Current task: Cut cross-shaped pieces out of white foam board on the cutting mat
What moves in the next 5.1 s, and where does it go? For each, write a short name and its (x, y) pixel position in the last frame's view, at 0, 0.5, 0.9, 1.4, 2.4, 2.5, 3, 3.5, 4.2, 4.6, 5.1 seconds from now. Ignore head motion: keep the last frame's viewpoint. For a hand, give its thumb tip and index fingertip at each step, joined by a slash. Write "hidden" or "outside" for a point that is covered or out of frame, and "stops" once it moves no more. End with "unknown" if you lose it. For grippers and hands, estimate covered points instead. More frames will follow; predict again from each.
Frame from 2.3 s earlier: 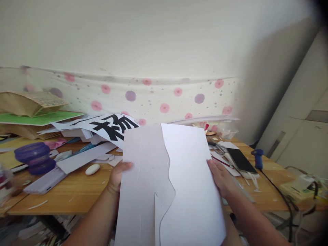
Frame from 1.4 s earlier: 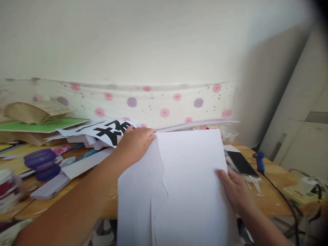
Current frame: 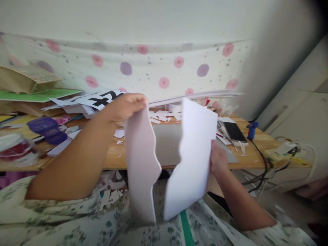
narrow white foam board piece with wavy edge: (142, 161) (123, 152) (111, 150) (111, 147) (167, 137) (171, 135) (172, 138) (172, 151) (176, 148) (177, 145) (176, 144)
wide white foam board piece with wavy edge: (193, 157) (204, 144) (162, 118) (158, 116) (152, 113) stops
yellow utility knife: hidden hidden (203, 144) (203, 144) (203, 144) (203, 144) (203, 144) (203, 145) (214, 141) (223, 135) (215, 136)
left hand: (146, 105)/(142, 111) (113, 102)/(112, 107) (86, 117)/(84, 123) (81, 118)/(79, 122) (132, 107)/(122, 101) (149, 120)/(147, 120) (173, 141)/(167, 139) (171, 142)/(162, 134) (172, 186)/(190, 168) (177, 177)/(192, 163) (186, 171)/(188, 157)
right hand: (212, 141)/(206, 147) (222, 141)/(223, 142) (172, 120)/(174, 119) unknown

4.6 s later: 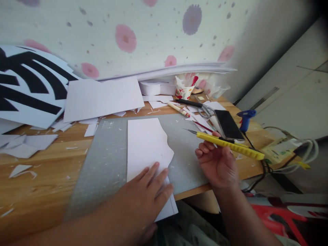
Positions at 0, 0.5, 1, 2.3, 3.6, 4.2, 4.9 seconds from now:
yellow utility knife: (228, 146) (211, 145) (204, 163) (205, 176) (204, 169) (211, 177) (221, 178)
left hand: (147, 225)/(172, 188) (163, 205)/(166, 175) (165, 207)/(167, 172) (166, 201)/(166, 171) (169, 201)/(165, 170) (164, 203)/(164, 168) (162, 202)/(162, 170)
right hand: (228, 147)/(220, 139) (192, 144)/(192, 138) (173, 156)/(171, 150) (176, 166)/(169, 158) (174, 160)/(170, 156) (180, 166)/(174, 159) (182, 165)/(181, 158)

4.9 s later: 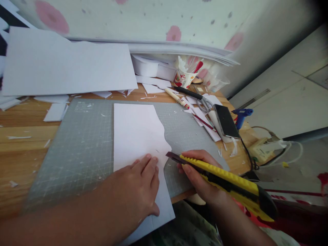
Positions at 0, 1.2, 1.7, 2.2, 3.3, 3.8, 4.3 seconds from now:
narrow white foam board piece with wavy edge: (139, 146) (139, 147) (140, 146) (139, 146) (137, 177) (145, 180) (69, 148)
yellow utility knife: (225, 182) (199, 195) outside outside hidden (243, 196) hidden
left hand: (154, 205)/(157, 169) (155, 204)/(155, 168) (147, 238)/(156, 171) (147, 225)/(154, 169) outside unknown
right hand: (182, 165)/(181, 156) (165, 169)/(164, 162) (175, 203)/(172, 196) (202, 236)/(196, 227) unknown

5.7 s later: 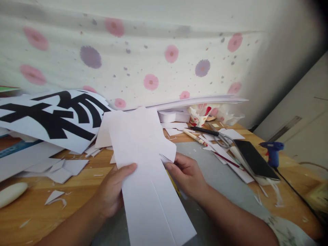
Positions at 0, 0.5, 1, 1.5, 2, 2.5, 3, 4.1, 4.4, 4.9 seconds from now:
narrow white foam board piece with wavy edge: (148, 171) (149, 172) (151, 173) (151, 174) (151, 176) (143, 167) (135, 162) (146, 173) (146, 175) (145, 177)
yellow utility knife: (175, 186) (175, 186) (175, 186) (175, 186) (175, 186) (175, 186) (164, 171) (158, 166) (159, 169) (158, 172)
thin white foam board strip: hidden (184, 198) hidden hidden hidden hidden (196, 162) stops
left hand: (141, 166)/(141, 158) (142, 169)/(143, 157) (144, 170)/(149, 161) (142, 173)/(149, 169) (144, 175)/(149, 168) (135, 164)/(137, 155) (132, 157)/(133, 151) (135, 165)/(139, 155) (137, 165)/(142, 156) (137, 173)/(146, 162)
right hand: (165, 164)/(163, 170) (165, 164)/(164, 171) (167, 163)/(168, 175) (169, 167)/(167, 175) (170, 165)/(173, 180) (179, 156)/(171, 151) (169, 173)/(165, 157) (166, 162)/(167, 166) (165, 163)/(167, 168) (164, 167)/(165, 172)

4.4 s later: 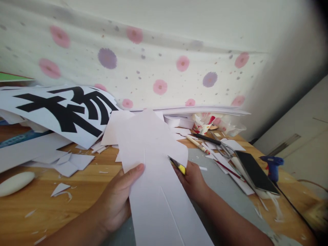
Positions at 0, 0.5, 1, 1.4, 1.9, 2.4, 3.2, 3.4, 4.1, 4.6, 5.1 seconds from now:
yellow utility knife: (181, 168) (181, 171) (181, 170) (184, 171) (189, 173) (187, 178) (185, 177) (184, 175) (183, 171) (182, 175) (182, 174)
left hand: (148, 165)/(150, 156) (152, 171)/(156, 163) (149, 170)/(155, 162) (146, 172)/(149, 160) (147, 168)/(152, 160) (152, 174)/(156, 166) (155, 179)/(156, 167) (151, 174)/(152, 162) (151, 175)/(152, 161) (152, 174)/(161, 165) (151, 171)/(155, 166)
right hand: (172, 166)/(174, 171) (171, 169)/(172, 174) (172, 168)/(170, 169) (172, 168)/(170, 171) (174, 171)/(176, 176) (176, 174)/(175, 178) (176, 173)/(172, 173) (175, 171)/(173, 174) (170, 168)/(171, 173) (169, 171)/(168, 176) (170, 171)/(168, 173)

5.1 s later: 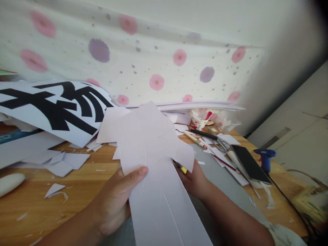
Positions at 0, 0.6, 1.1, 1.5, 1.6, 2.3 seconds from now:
left hand: (150, 168)/(155, 163) (153, 174)/(155, 156) (148, 166)/(153, 157) (151, 175)/(154, 158) (152, 176)/(154, 158) (150, 177)/(152, 159)
right hand: (169, 167)/(167, 169) (168, 173)/(172, 178) (173, 164)/(173, 171) (169, 170)/(167, 173) (169, 174)/(170, 180) (175, 169)/(170, 169)

